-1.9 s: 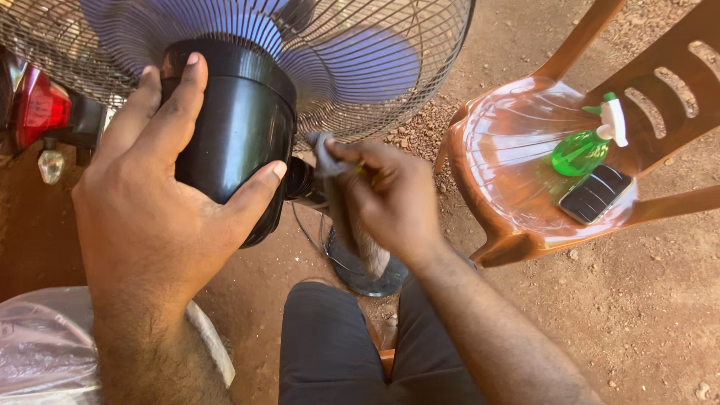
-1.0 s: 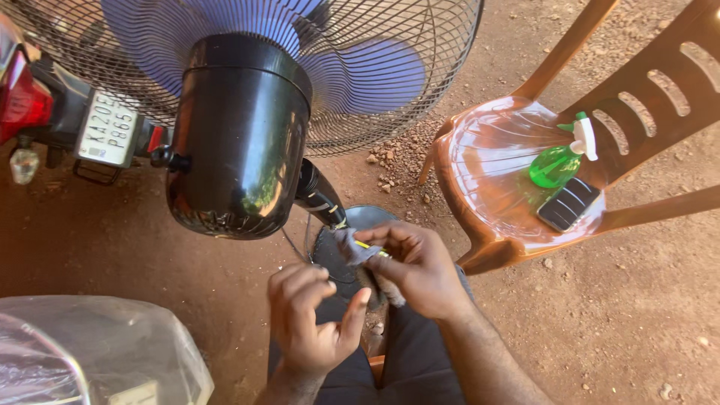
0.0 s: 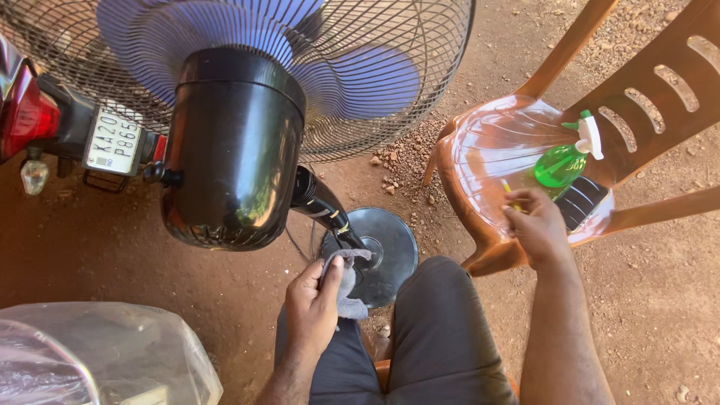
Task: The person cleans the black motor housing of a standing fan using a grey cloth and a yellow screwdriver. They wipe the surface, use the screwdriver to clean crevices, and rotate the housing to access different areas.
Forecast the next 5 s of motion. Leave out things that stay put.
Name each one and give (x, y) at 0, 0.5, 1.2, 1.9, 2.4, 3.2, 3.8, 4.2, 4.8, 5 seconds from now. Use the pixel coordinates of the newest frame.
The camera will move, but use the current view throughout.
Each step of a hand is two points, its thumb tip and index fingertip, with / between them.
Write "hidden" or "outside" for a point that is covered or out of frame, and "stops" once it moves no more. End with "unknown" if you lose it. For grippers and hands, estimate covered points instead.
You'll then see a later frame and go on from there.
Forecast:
grey cloth: (348, 281) (359, 256) (378, 255) (413, 216) (325, 204) (319, 188) (326, 190) (328, 169) (317, 204) (299, 249)
yellow screwdriver: (511, 196) (386, 231) (504, 196) (547, 192) stops
black standing fan with blue blades: (234, 146) (234, 146) (234, 146) (234, 146) (234, 146) (246, 147) (247, 153) (243, 147) stops
left hand: (338, 262)/(349, 271) (334, 239)/(354, 249) (359, 250)/(375, 247) (446, 269)/(427, 223) (251, 161)/(138, 124) (284, 156)/(170, 108) (285, 157)/(170, 109) (284, 156)/(167, 113) (279, 160)/(157, 114) (278, 161)/(164, 120)
right hand: (500, 204)/(506, 193) (391, 251)/(388, 230) (498, 225)/(497, 206) (393, 280)/(396, 252) (315, 272)/(293, 249) (305, 254)/(279, 189) (323, 250)/(293, 183) (328, 189)/(281, 169) (318, 271)/(289, 205) (300, 355)/(273, 268)

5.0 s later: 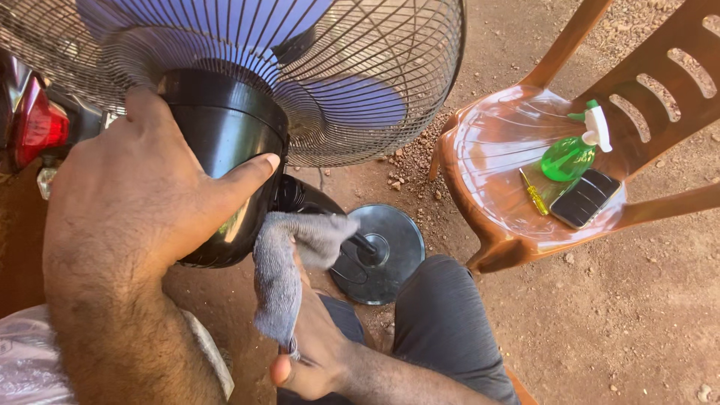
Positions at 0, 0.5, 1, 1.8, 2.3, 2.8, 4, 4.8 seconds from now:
grey cloth: (287, 256) (280, 266) (301, 226) (310, 201) (310, 202) (271, 125) (319, 180) (316, 198)
left hand: (260, 168)/(144, 130) (264, 170)/(146, 127) (261, 165)/(151, 123) (264, 170)/(153, 130) (226, 121)/(150, 139) (235, 113)/(170, 127) (247, 133)/(152, 141) (249, 140)/(147, 139)
right hand: (285, 366)/(262, 275) (262, 379)/(241, 324) (278, 299)/(281, 205) (310, 253)/(287, 183) (293, 243)/(293, 198) (230, 240)/(222, 122) (316, 202)/(317, 227) (288, 238)/(297, 219)

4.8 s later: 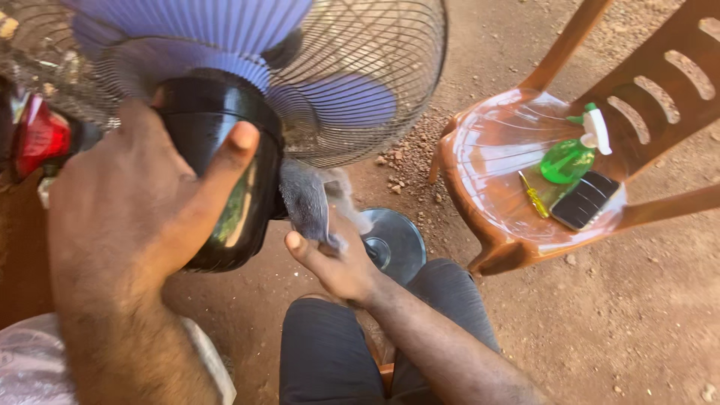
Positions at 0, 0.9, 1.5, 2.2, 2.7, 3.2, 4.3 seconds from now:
grey cloth: (313, 199) (320, 197) (306, 186) (306, 205) (346, 212) (281, 170) (259, 197)
black standing fan with blue blades: (214, 166) (218, 163) (219, 165) (213, 170) (233, 186) (249, 192) (204, 180)
left hand: (246, 141)/(144, 142) (249, 137)/(143, 138) (252, 143)/(146, 139) (241, 141)/(142, 156) (228, 180)/(144, 153) (277, 241)/(199, 205) (216, 248)/(178, 205)
right hand: (285, 239)/(295, 221) (306, 254)/(288, 206) (323, 202)/(295, 162) (311, 238)/(295, 218) (327, 216)/(342, 181) (275, 230)/(248, 172) (288, 253)/(287, 180)

